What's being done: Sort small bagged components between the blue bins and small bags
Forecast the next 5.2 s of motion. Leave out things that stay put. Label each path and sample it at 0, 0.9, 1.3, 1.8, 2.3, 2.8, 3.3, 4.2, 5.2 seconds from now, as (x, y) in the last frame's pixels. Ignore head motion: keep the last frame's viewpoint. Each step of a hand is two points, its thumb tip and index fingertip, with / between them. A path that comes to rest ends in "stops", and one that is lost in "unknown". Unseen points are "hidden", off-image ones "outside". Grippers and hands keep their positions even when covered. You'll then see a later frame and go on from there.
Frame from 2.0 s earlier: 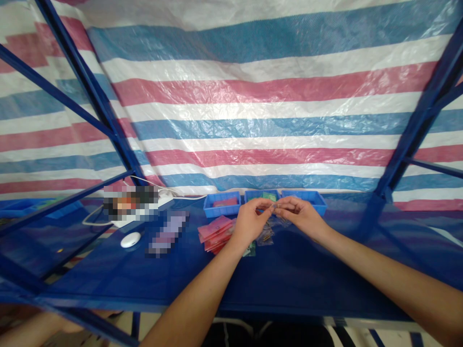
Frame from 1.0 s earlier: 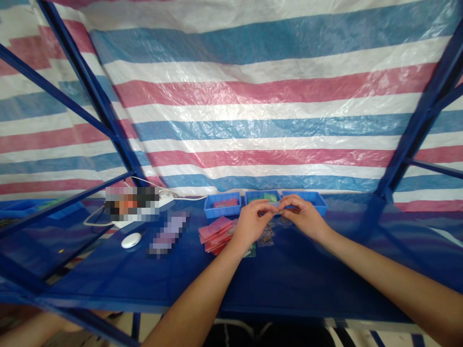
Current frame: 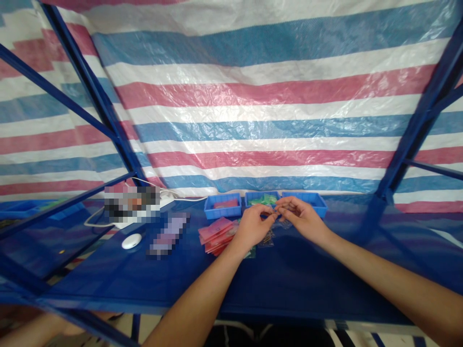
small clear component bag: (277, 209) (274, 203) (293, 199) hidden hidden hidden hidden hidden hidden
small clear component bag: hidden hidden hidden hidden hidden (272, 218) (275, 209) (276, 209) (278, 212)
left hand: (278, 215)/(278, 216) (273, 212)/(272, 205) (274, 214)/(275, 207) (278, 225)/(277, 221) (275, 232)/(281, 230) (274, 219)/(278, 218) (276, 214)/(274, 206) (277, 216)/(274, 207) (279, 219)/(277, 207)
right hand: (280, 210)/(278, 204) (281, 210)/(279, 202) (296, 198)/(289, 194) (293, 200)/(292, 200) (286, 206)/(281, 199) (279, 220)/(272, 211) (280, 212)/(278, 205) stops

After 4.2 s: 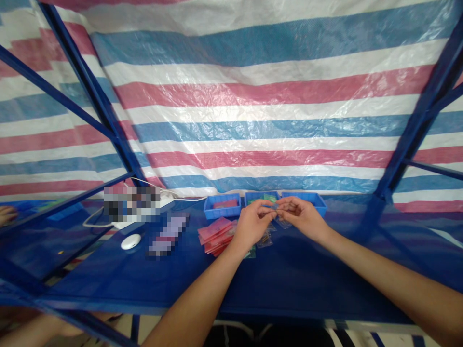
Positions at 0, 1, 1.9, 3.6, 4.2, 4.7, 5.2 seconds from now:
small clear component bag: (276, 209) (277, 212) (275, 210) (276, 206) (291, 201) hidden hidden
left hand: (277, 215)/(274, 207) (279, 219)/(276, 207) (275, 212)/(271, 205) (272, 210)/(274, 211) (275, 212)/(277, 209) (274, 215)/(275, 216) (276, 228)/(275, 219)
right hand: (280, 213)/(278, 205) (280, 211)/(278, 206) (278, 213)/(278, 209) (281, 209)/(277, 208) (288, 204)/(283, 196) (292, 202)/(292, 199) (281, 216)/(273, 206)

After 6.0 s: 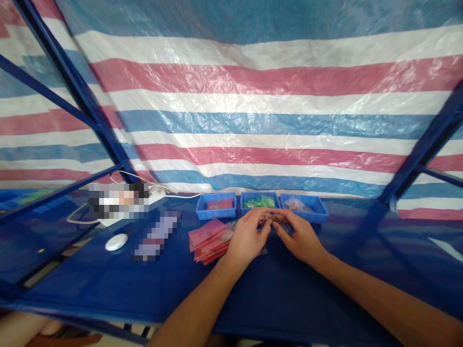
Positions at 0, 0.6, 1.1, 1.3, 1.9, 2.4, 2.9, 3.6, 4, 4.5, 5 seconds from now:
small clear component bag: (271, 218) (276, 226) (278, 222) (277, 220) (281, 221) (279, 221) (275, 222) (272, 218) stops
left hand: (270, 223)/(274, 212) (273, 231)/(276, 220) (274, 228)/(276, 217) (275, 227)/(276, 213) (277, 228)/(280, 224) (277, 226)/(278, 218) (272, 224)/(275, 218) (267, 221)/(274, 220) (270, 225)/(274, 221) (275, 222)/(276, 223) (272, 221)/(266, 214)
right hand: (278, 226)/(272, 213) (276, 229)/(277, 227) (278, 227)/(277, 220) (278, 226)/(278, 217) (281, 222)/(286, 214) (285, 219)/(280, 219) (277, 225)/(277, 220) (278, 230)/(277, 222) (284, 218)/(278, 220) (285, 219)/(280, 221) (284, 221)/(276, 219)

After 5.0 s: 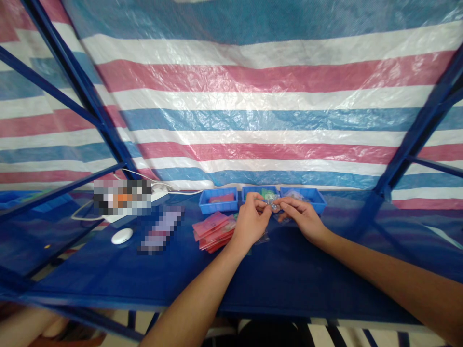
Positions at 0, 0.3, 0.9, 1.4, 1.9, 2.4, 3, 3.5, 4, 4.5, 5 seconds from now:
small clear component bag: (274, 204) (281, 196) hidden hidden hidden hidden hidden hidden hidden hidden hidden
small clear component bag: (282, 219) (282, 219) (282, 219) (281, 224) (281, 229) (277, 215) (276, 206) (276, 206) (275, 207) (274, 213) (279, 215)
left hand: (271, 207)/(266, 201) (271, 207)/(266, 200) (291, 243)/(293, 227) (284, 235)/(289, 226) (281, 233)/(285, 231) (276, 220)/(280, 217) (277, 210)/(278, 210) (276, 212)/(276, 210) (273, 213)/(274, 206) (273, 218)/(275, 210) (281, 222)/(283, 212)
right hand: (283, 206)/(276, 205) (287, 199)/(282, 200) (305, 186)/(309, 193) (301, 189)/(306, 198) (288, 206)/(281, 203) (282, 218)/(274, 211) (280, 210)/(277, 207) (279, 211)/(279, 207) (278, 216)/(277, 209) (277, 219)/(277, 211) (278, 223)/(277, 213)

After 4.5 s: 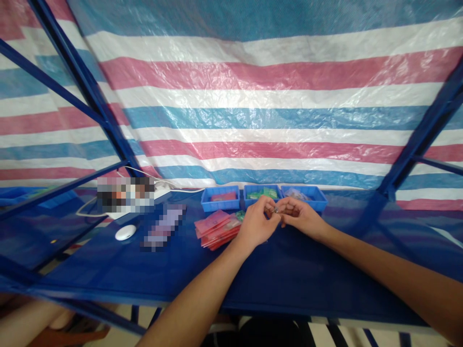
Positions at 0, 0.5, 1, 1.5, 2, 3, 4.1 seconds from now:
left hand: (275, 216)/(277, 209) (282, 221)/(285, 210) (283, 224)/(282, 209) (278, 211)/(273, 205) (277, 205)/(278, 206) (275, 209)/(270, 211) (277, 209)/(275, 206)
right hand: (279, 218)/(278, 209) (280, 222)/(279, 211) (279, 221)/(279, 209) (281, 207)/(283, 203) (281, 210)/(282, 205) stops

